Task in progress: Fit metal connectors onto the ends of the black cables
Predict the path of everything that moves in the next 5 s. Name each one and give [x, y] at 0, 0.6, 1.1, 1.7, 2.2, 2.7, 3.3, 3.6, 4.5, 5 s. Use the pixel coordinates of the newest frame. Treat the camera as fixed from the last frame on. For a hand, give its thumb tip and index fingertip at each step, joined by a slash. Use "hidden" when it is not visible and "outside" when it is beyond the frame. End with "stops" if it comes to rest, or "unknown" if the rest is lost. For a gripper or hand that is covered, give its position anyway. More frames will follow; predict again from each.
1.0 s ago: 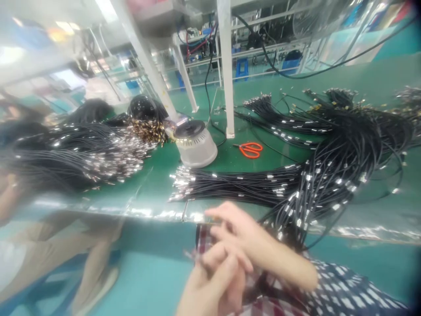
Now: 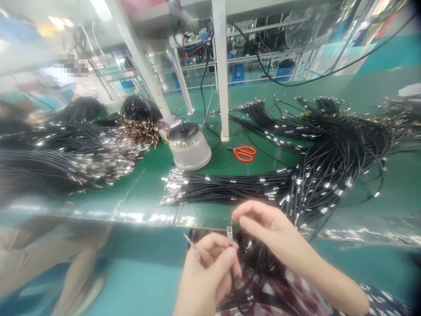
small bunch of black cables with metal connectors: [232, 263] [231, 241] [229, 248] [226, 256] [235, 260] [241, 266] [241, 268] [241, 269] [234, 262] [235, 265]
piece of yellow tape: [234, 216] [251, 245] hidden hidden [243, 240] [240, 244] [237, 241] [236, 241] [232, 237] [231, 238]
left hand: [237, 244]/[235, 250] [247, 247]/[240, 244] unknown
right hand: [239, 218]/[235, 221] [251, 223]/[241, 228] unknown

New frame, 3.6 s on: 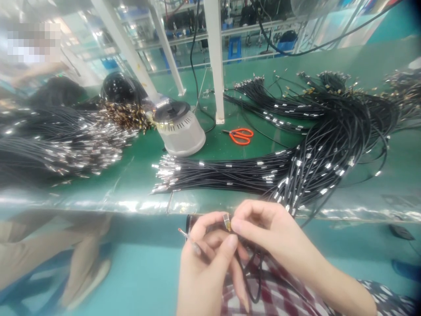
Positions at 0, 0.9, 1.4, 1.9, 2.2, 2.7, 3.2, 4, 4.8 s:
small bunch of black cables with metal connectors: [236, 255] [227, 248] [229, 251] [227, 247] [226, 251] [221, 247] [222, 243] [223, 238] [203, 204]
piece of yellow tape: [230, 227] [225, 223] [225, 224] [223, 219] [221, 219] [217, 220] hidden hidden hidden
left hand: [234, 232]/[226, 219] [224, 223]/[222, 219] [229, 224]/[230, 238] [229, 222]/[230, 231] [230, 226]/[227, 236] [223, 224]/[226, 240] unknown
right hand: [229, 223]/[240, 235] [228, 220]/[233, 235] [225, 218]/[234, 236] [223, 216]/[230, 226] [223, 225]/[228, 230] [214, 213]/[215, 224] [196, 219]/[196, 214] [219, 212]/[214, 209] [197, 158]/[197, 161]

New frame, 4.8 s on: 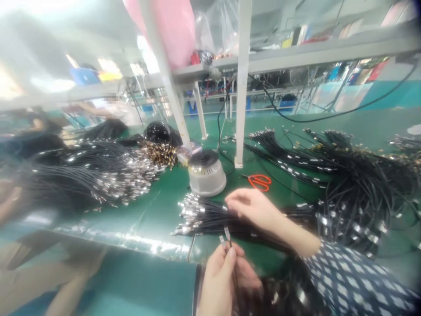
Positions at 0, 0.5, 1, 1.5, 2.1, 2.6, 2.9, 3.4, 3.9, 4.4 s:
small bunch of black cables with metal connectors: [231, 255] [222, 235] [220, 239] [227, 248] [261, 309] [261, 305] [259, 306] outside outside outside
piece of yellow tape: hidden hidden hidden [242, 221] [298, 295] [289, 292] [284, 291] [276, 289] [273, 292] [270, 293]
piece of yellow tape: hidden hidden hidden [247, 215] [303, 308] [290, 273] [285, 258] [292, 253] [289, 252] [287, 253]
left hand: [236, 244]/[242, 255] [222, 229]/[231, 239] [222, 229]/[230, 239] [231, 243]/[236, 250] [274, 296]/[267, 294] [286, 298]/[273, 310] [278, 291]/[266, 299] [277, 294]/[258, 274] [280, 303]/[263, 276] [277, 302]/[264, 277]
right hand: [227, 203]/[227, 205] [200, 170]/[200, 173] [195, 162]/[195, 164] [244, 208]/[238, 231] [292, 271]/outside [284, 279]/outside [275, 289]/[268, 265] [280, 291]/[278, 269] [277, 292]/[280, 272] [276, 292]/[279, 273]

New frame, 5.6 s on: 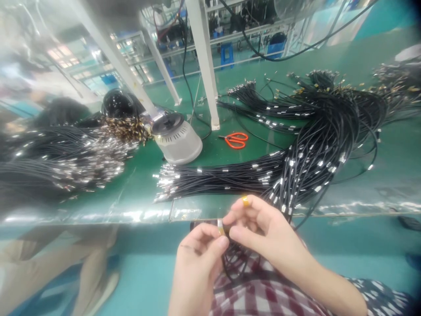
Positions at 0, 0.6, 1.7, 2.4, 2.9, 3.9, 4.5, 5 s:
small bunch of black cables with metal connectors: [224, 255] [226, 253] [219, 243] [212, 251] [220, 250] [227, 245] stops
piece of yellow tape: [245, 202] [248, 199] [245, 182] [231, 200] [232, 232] [225, 223] stops
left hand: [229, 234]/[219, 241] [229, 231]/[227, 241] [203, 245]/[220, 255] [219, 231]/[223, 234] [230, 229]/[229, 237] [229, 227]/[222, 214] stops
right hand: [229, 230]/[234, 215] [224, 227]/[243, 219] [221, 203]/[234, 196] [225, 216]/[224, 220] [226, 219]/[241, 253] [228, 221]/[232, 207] stops

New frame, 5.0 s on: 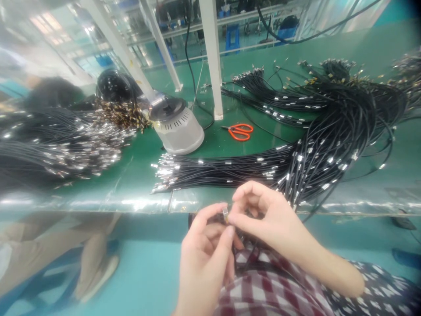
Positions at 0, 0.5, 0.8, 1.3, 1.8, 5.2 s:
left hand: [235, 224]/[225, 209] [228, 220]/[222, 213] [230, 225]/[221, 234] [229, 224]/[223, 236] [231, 221]/[232, 233] unknown
right hand: [231, 217]/[235, 205] [229, 221]/[236, 209] [231, 213]/[236, 204] [226, 215]/[240, 205] [227, 216]/[244, 205] [264, 170]/[257, 188]

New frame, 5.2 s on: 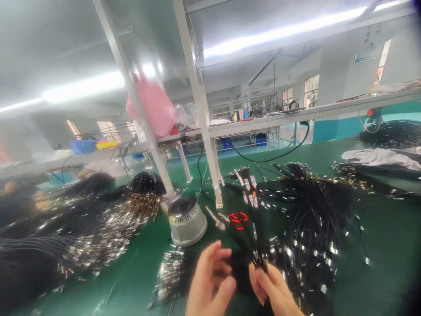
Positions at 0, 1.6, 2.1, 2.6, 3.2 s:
thicker bunch of black cables with metal connectors: [257, 237] [211, 278] outside outside outside
right hand: [256, 266]/[259, 290] [253, 312]/[236, 310] outside outside outside

